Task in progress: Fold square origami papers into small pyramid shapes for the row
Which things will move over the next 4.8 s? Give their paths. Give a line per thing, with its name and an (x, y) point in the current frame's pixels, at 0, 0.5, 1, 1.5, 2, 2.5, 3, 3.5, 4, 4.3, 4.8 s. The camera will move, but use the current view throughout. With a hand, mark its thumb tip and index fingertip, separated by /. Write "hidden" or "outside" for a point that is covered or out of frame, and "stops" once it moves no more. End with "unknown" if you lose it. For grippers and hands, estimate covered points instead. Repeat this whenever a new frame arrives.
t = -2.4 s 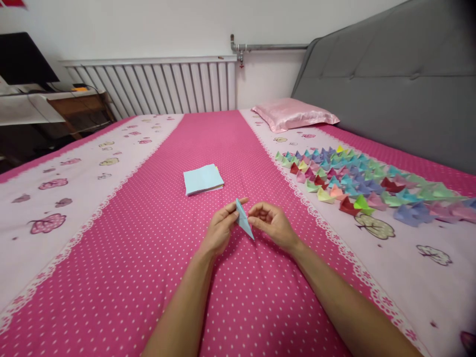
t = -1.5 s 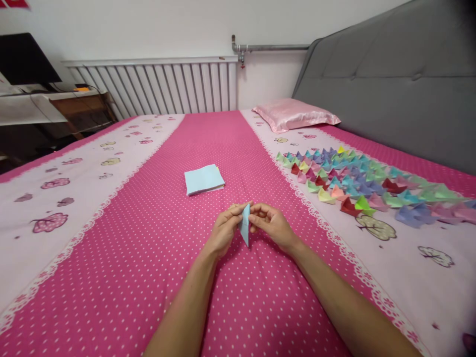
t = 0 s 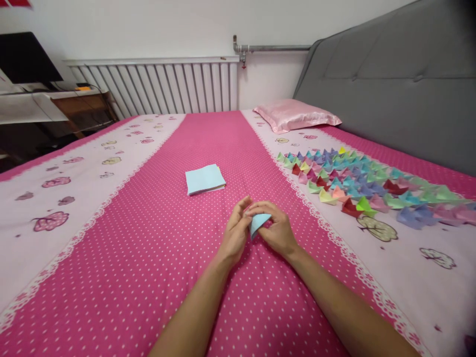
light blue folded origami paper: (258, 222) (256, 220) (244, 215) (253, 214) (258, 220) (257, 211) (260, 213) (260, 221) (257, 222) (255, 228) (259, 227)
left hand: (253, 217)/(251, 199) (256, 214)/(262, 213) (247, 212)/(252, 203) (257, 212)/(264, 209) (271, 228)/(270, 234) (263, 216)/(264, 225) (261, 217)/(259, 219) (256, 212)/(256, 225) (265, 225)/(262, 230) (254, 230)/(249, 222) (250, 235)/(258, 229)
right hand: (254, 219)/(247, 214) (260, 215)/(246, 207) (244, 234)/(241, 200) (259, 209)/(257, 199) (261, 207)/(264, 218) (263, 203)/(257, 210) (262, 205)/(259, 209) (259, 207)/(257, 216) (257, 210)/(257, 220) (253, 216)/(254, 226) (268, 225)/(260, 223)

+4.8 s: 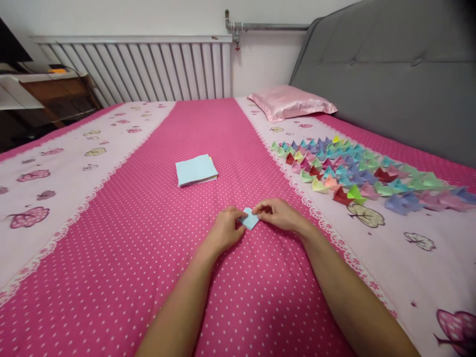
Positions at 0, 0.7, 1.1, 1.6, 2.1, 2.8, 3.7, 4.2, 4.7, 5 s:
light blue folded origami paper: (250, 218) (249, 218) (249, 219) (249, 218) (249, 219) (247, 218) (248, 218) (247, 218) (239, 206) (238, 203)
left hand: (242, 226)/(249, 220) (243, 222)/(247, 222) (241, 216)/(241, 219) (239, 218)/(246, 212) (244, 216)/(245, 214) (242, 219)/(244, 213) (234, 220)/(244, 212) (246, 219)/(244, 215) (242, 202)/(242, 202) (240, 199)/(239, 199)
right hand: (259, 216)/(252, 214) (259, 218)/(252, 218) (254, 216)/(254, 217) (253, 214)/(250, 211) (251, 216)/(249, 212) (251, 219)/(249, 213) (258, 218)/(248, 212) (257, 218)/(249, 211) (248, 210)/(250, 206) (246, 211)/(250, 202)

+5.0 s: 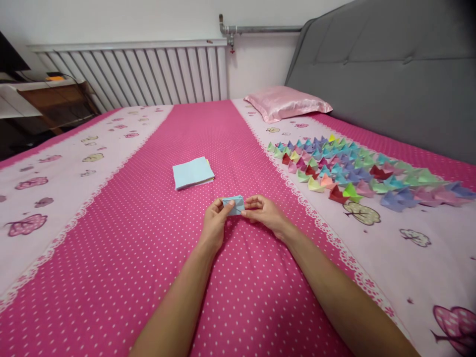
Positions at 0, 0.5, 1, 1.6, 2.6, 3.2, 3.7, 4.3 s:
light blue folded origami paper: (234, 205) (238, 204) (236, 211) (240, 209) (244, 218) (242, 215) stops
left hand: (235, 201)/(235, 201) (238, 203)/(239, 200) (243, 210)/(240, 216) (233, 211)/(240, 208) (237, 224)/(246, 223) (237, 222)/(240, 226) (241, 225)/(246, 223) (238, 221)/(236, 225)
right hand: (241, 213)/(246, 203) (241, 210)/(242, 205) (242, 209)/(243, 207) (246, 209)/(242, 205) (250, 220)/(247, 220) (249, 218)/(247, 220) (249, 220)/(246, 220) (245, 219)/(237, 220)

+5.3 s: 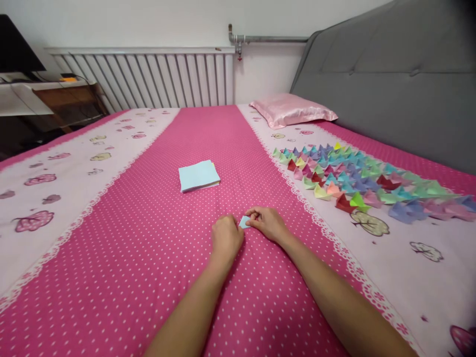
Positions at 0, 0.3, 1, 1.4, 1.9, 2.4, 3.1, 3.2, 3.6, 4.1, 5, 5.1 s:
light blue folded origami paper: (244, 222) (247, 220) (247, 220) (247, 220) (249, 221) (249, 223) (248, 220) (249, 219) (249, 216) (245, 212) stops
left hand: (237, 226)/(237, 225) (240, 223)/(243, 226) (244, 223)/(242, 226) (243, 225)/(241, 227) (240, 226)/(240, 228) (235, 228)/(241, 225) (232, 224)/(243, 223) (237, 220)/(245, 225) (246, 222)/(246, 222) (252, 213)/(253, 215) (254, 215)/(258, 218) (254, 214)/(258, 214)
right hand: (247, 223)/(246, 216) (248, 219)/(246, 216) (249, 219)/(248, 218) (251, 223)/(248, 218) (254, 224)/(250, 216) (262, 224)/(253, 217) (262, 224)/(253, 216) (261, 223)/(253, 215) (255, 225)/(250, 214) (248, 220)/(248, 222) stops

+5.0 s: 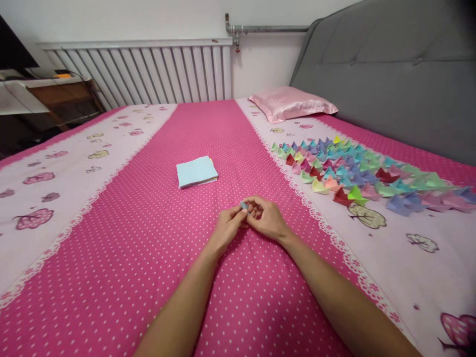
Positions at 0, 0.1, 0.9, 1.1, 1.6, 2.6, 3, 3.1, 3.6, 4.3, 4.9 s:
light blue folded origami paper: (244, 206) (245, 206) (246, 213) (245, 214) (245, 209) (243, 210) (248, 210) (249, 210) (247, 208) (244, 215) (247, 216)
left hand: (250, 210)/(255, 213) (250, 210)/(255, 210) (250, 210)/(253, 208) (248, 214)/(251, 208) (248, 210)/(242, 196) (251, 214)/(243, 206) (254, 214)/(252, 218) (254, 214)/(252, 219) (254, 213)/(253, 216) (245, 212)/(244, 205) (248, 213)/(247, 213)
right hand: (246, 215)/(242, 205) (245, 215)/(242, 205) (247, 214)/(241, 205) (248, 217)/(239, 207) (252, 208)/(243, 207) (246, 208)/(245, 207) (250, 204)/(250, 206) (251, 202)/(250, 206) (254, 197)/(249, 201) (248, 210)/(245, 206) (252, 216)/(244, 211)

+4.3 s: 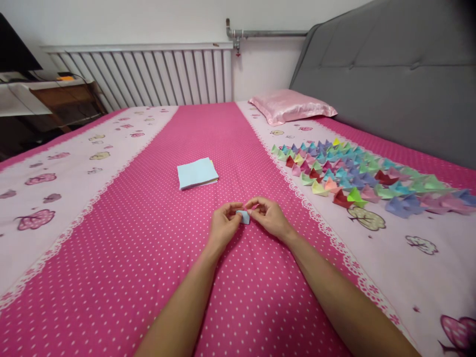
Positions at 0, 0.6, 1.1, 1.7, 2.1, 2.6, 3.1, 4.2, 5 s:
left hand: (245, 214)/(245, 207) (249, 215)/(248, 214) (249, 216)/(250, 216) (246, 220)/(251, 219) (242, 219)/(247, 217) (234, 217)/(241, 216) (238, 222)/(245, 220) (246, 221)/(248, 222) (246, 219)/(247, 223)
right hand: (248, 211)/(245, 208) (252, 218)/(244, 213) (254, 219)/(250, 217) (253, 221)/(253, 220) (255, 219)/(256, 218) (258, 214)/(259, 214) (259, 219)/(252, 222) (253, 218)/(253, 219) (255, 217)/(255, 219)

